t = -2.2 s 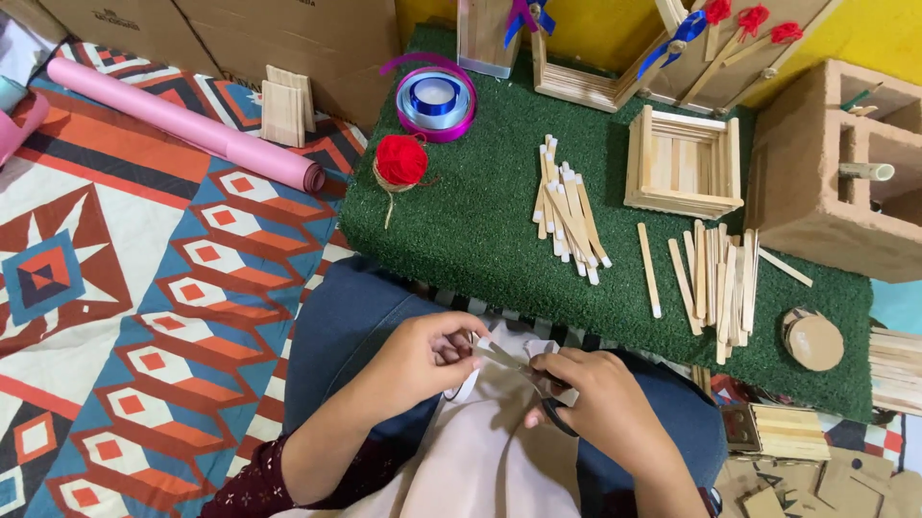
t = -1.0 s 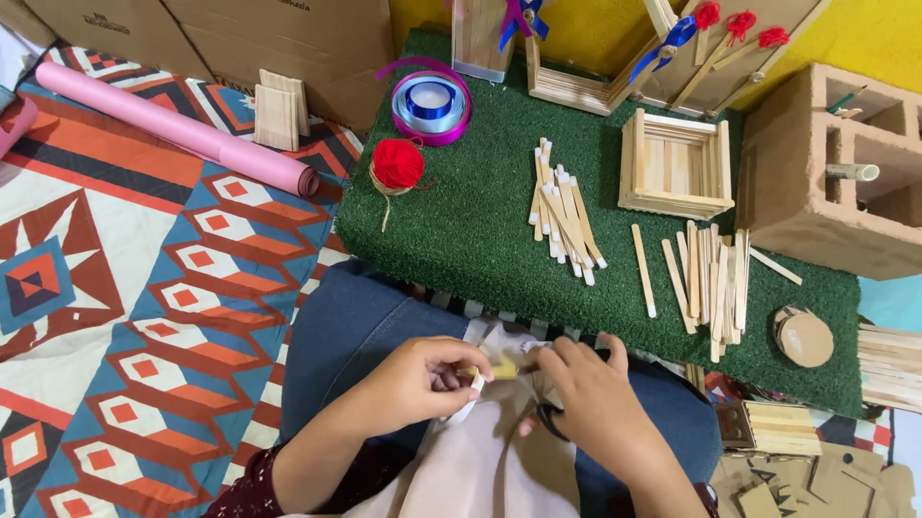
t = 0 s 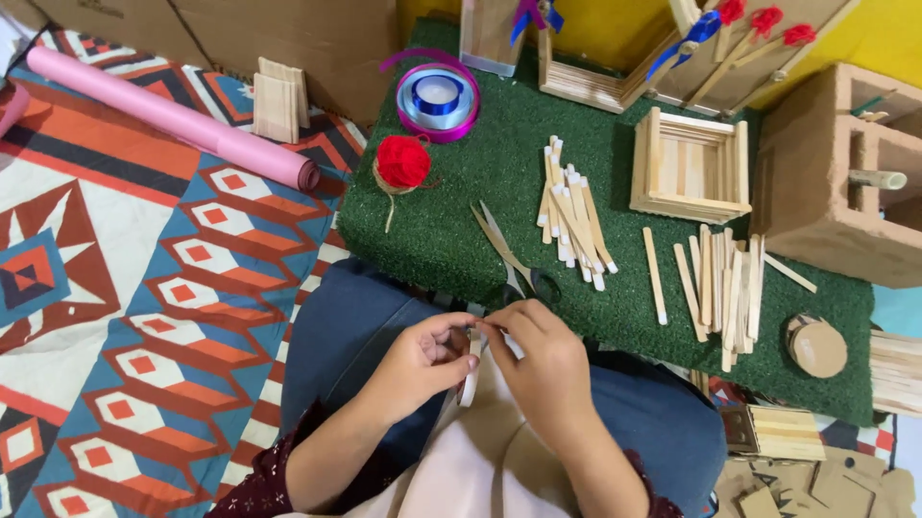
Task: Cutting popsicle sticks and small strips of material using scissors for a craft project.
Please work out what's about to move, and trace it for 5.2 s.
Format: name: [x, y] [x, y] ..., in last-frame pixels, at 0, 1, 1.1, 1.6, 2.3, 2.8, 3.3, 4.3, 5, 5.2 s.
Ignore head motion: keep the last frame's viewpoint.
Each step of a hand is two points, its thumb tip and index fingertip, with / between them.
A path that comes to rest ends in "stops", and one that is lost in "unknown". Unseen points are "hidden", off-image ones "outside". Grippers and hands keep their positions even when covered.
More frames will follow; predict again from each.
white tape roll: [471, 368] [475, 373] [484, 371] [491, 358] [501, 377] [500, 375] [490, 365] [457, 343] [463, 342] [467, 336]
wooden popsicle stick: [654, 275] [663, 280] [663, 279] [521, 366] [535, 400] [536, 403] [523, 406] [591, 245] hidden hidden
left hand: [470, 367]/[477, 324] [478, 363]/[509, 357] [483, 361]/[509, 356] [515, 382]/[518, 364] [514, 424]/[529, 406] [517, 426]/[531, 407] [506, 427]/[523, 408] [474, 375]/[485, 322] stops
right hand: [487, 331]/[489, 323] [662, 322]/[684, 303] [670, 322]/[689, 302] [503, 426]/[512, 420] [570, 394]/[569, 386] [564, 391]/[562, 381] [547, 387]/[568, 371] [599, 283]/[599, 275] [512, 337]/[510, 323] [477, 373]/[486, 343]

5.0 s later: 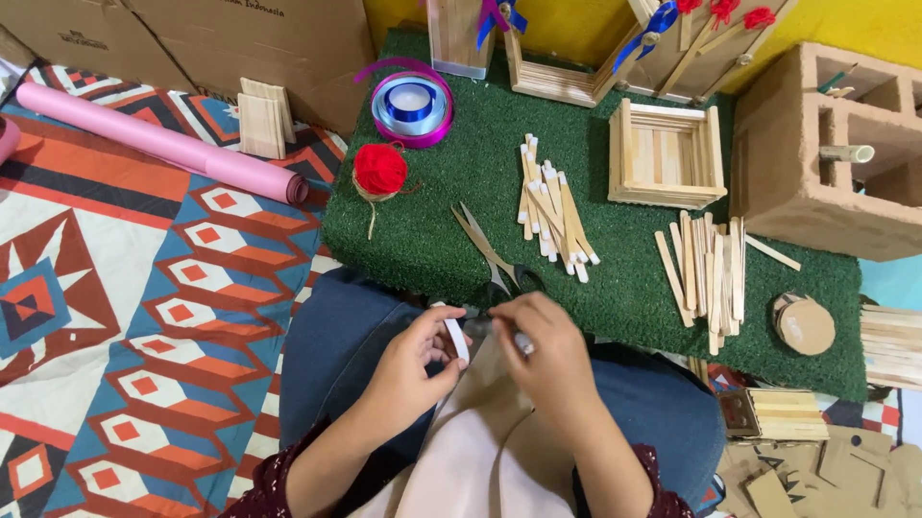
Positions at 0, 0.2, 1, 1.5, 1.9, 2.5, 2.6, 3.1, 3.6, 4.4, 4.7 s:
black-handled scissors: [490, 255] [490, 255] [490, 255] [490, 255] [490, 255] [517, 287] [522, 300] [519, 363] [520, 373] stops
white tape roll: [451, 335] [454, 328] [451, 316] [474, 342] [478, 345] [462, 327] [466, 335] [463, 341] [468, 359] [468, 374] [467, 377]
left hand: [460, 369]/[466, 314] [460, 373]/[470, 315] [468, 366]/[477, 315] [480, 382]/[483, 339] [472, 365]/[477, 348] [465, 357]/[469, 328] [468, 364]/[473, 318] [470, 364]/[476, 335] [477, 379]/[488, 354] [477, 382]/[489, 362] [478, 384]/[490, 366]
right hand: [497, 327]/[495, 313] [465, 363]/[472, 334] [472, 350]/[481, 328] [482, 353]/[484, 343] [515, 299]/[525, 284] [537, 338]/[531, 293] [545, 353]/[535, 308] [538, 409]/[532, 364] [553, 409]/[526, 377] [550, 415]/[524, 378] [551, 407]/[529, 388]

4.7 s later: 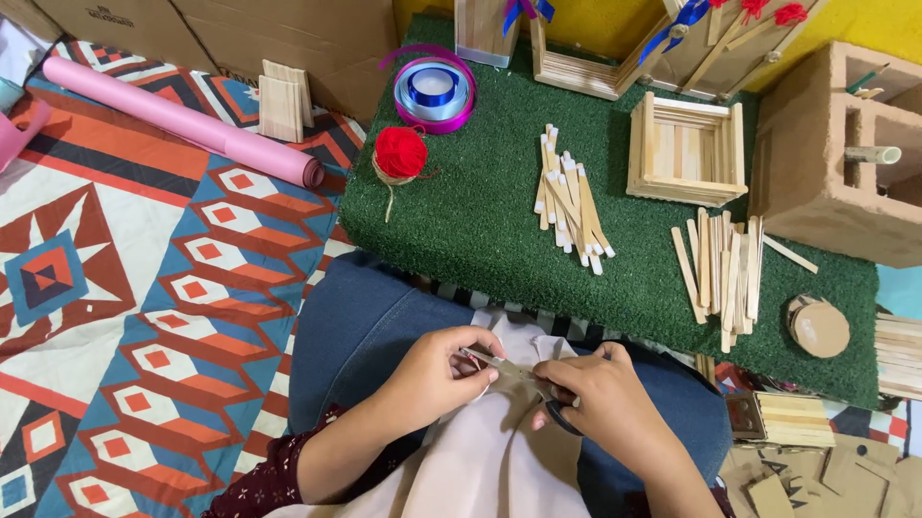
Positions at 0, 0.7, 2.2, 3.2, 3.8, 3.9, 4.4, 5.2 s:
black-handled scissors: [527, 374] [530, 255] [504, 232] stops
white tape roll: [478, 373] [460, 349] [469, 357] [476, 324] [471, 325] [470, 324] [471, 325] [481, 335]
wooden popsicle stick: [687, 275] [687, 275] [682, 264] [498, 339] [497, 343] [495, 343] [500, 359] [499, 336]
left hand: [489, 381]/[502, 363] [463, 355]/[466, 324] [468, 345]/[485, 313] [499, 347]/[509, 326] [502, 353]/[510, 329] [501, 354]/[509, 332] [513, 366]/[525, 355] [510, 360]/[514, 325]
right hand: [562, 406]/[540, 386] [536, 302]/[555, 271] [695, 277]/[701, 250] [568, 355]/[571, 342] [551, 364]/[552, 358] [548, 363]/[551, 357] [543, 355]/[549, 354] [546, 366]/[546, 348]

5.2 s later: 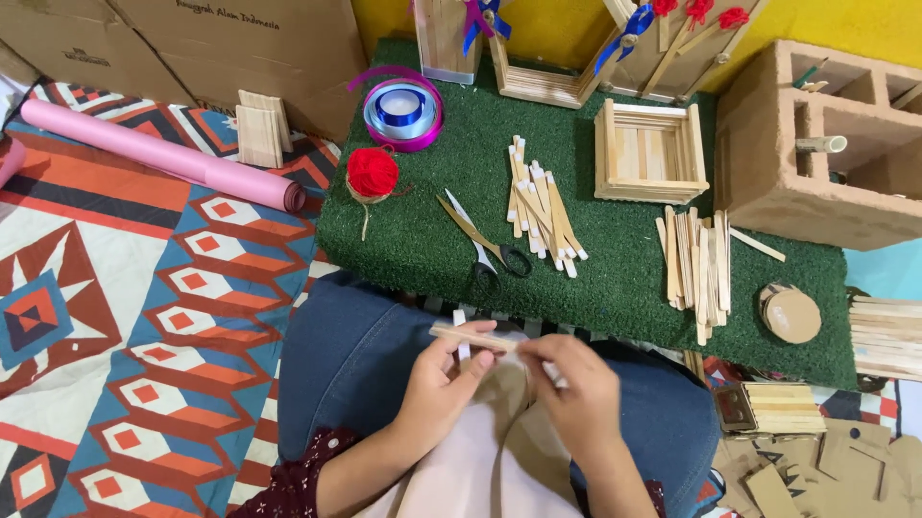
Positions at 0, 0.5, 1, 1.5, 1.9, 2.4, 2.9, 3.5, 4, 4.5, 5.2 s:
black-handled scissors: [477, 237] [477, 237] [477, 237] [477, 237] [476, 237] [523, 299] [519, 372] [519, 384] [520, 394] [518, 379] [471, 233]
white tape roll: [461, 338] [464, 337] [461, 336] [475, 341] [458, 344] [445, 347] [460, 375] [464, 388] [464, 395] [453, 392] [444, 354]
wooden popsicle stick: [477, 338] [613, 276] stops
left hand: [489, 361]/[493, 327] [470, 369]/[479, 327] [478, 383]/[487, 316] [479, 377]/[488, 340] [457, 351]/[462, 333] [451, 346]/[456, 320] [468, 375]/[482, 346] [475, 392]/[488, 366] [473, 402]/[490, 378] [463, 406]/[479, 370] [447, 357]/[450, 308]
right hand: [525, 364]/[524, 346] [623, 304]/[638, 293] [494, 367]/[494, 336] [488, 359]/[489, 347] [494, 282]/[503, 249] [552, 346]/[542, 304] [548, 409]/[527, 381] [547, 417]/[528, 394] [524, 449]/[533, 405] [532, 399]/[530, 372] [491, 281]/[486, 251]

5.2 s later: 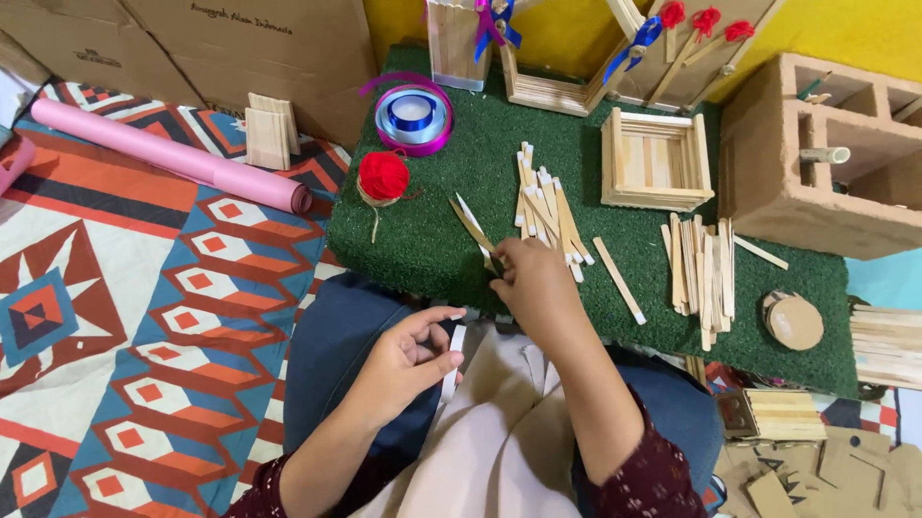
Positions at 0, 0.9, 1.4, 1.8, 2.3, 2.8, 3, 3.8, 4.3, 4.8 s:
white tape roll: [454, 361] [486, 381] [479, 378] [470, 340] [486, 365] [484, 364] [480, 362] [477, 335] [474, 341] [468, 340]
wooden popsicle stick: [619, 279] [619, 279] [580, 308] [502, 378] [499, 419] [496, 423] [495, 419] [500, 394] [616, 284] [618, 287]
left hand: [457, 364]/[461, 315] [492, 380]/[500, 329] [470, 355]/[500, 335] [498, 362]/[506, 350] [513, 401]/[516, 397] [508, 395]/[515, 400] [510, 400]/[515, 404] [497, 360]/[514, 368] [479, 374]/[485, 310] [489, 375]/[492, 304]
right hand: [501, 289]/[497, 260] [598, 313]/[601, 300] [589, 340]/[620, 311] [522, 401]/[528, 377] [539, 385]/[532, 378] [530, 382]/[528, 377] [530, 389]/[527, 372] [503, 428]/[498, 425] [631, 300]/[642, 296] [500, 369]/[503, 347]

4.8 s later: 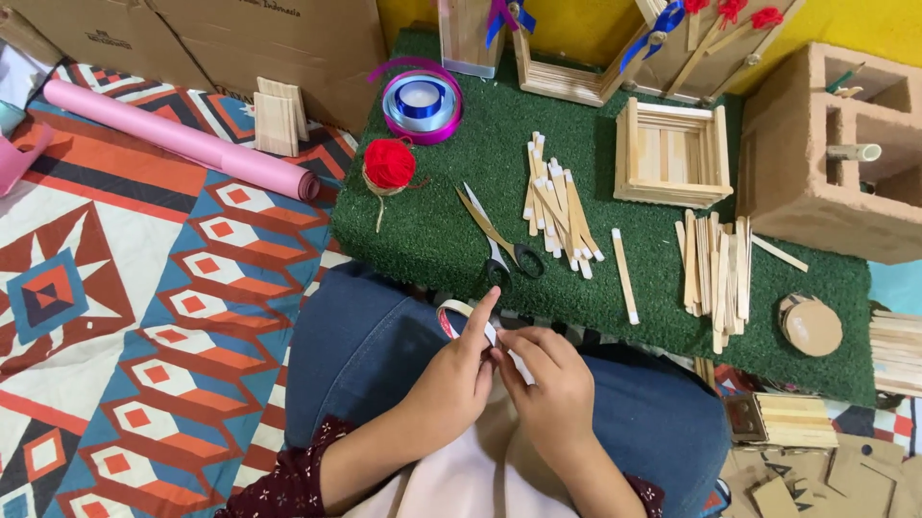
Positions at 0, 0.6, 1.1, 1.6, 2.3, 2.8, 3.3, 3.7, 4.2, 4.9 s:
black-handled scissors: [491, 233] [491, 233] [494, 255] [524, 367] [525, 380] [523, 377] [540, 280] [492, 241] stops
white tape roll: [467, 327] [478, 329] [459, 328] [463, 352] [469, 376] [464, 373] [460, 367] [465, 358] [480, 365] [498, 370]
left hand: [488, 363]/[492, 290] [477, 361]/[491, 334] [457, 346]/[465, 324] [462, 353]/[473, 323] [478, 385]/[496, 364] [469, 382]/[490, 368] [458, 383]/[476, 324] [464, 362]/[466, 307] [477, 366]/[478, 303] [490, 371]/[487, 303]
right hand: [500, 356]/[502, 334] [496, 346]/[499, 335] [530, 290]/[522, 243] [514, 430]/[527, 378] [532, 433]/[540, 392] [553, 410]/[534, 372] [529, 317]/[572, 284] [500, 286]/[519, 258] [485, 317]/[486, 303] [608, 302]/[612, 297]

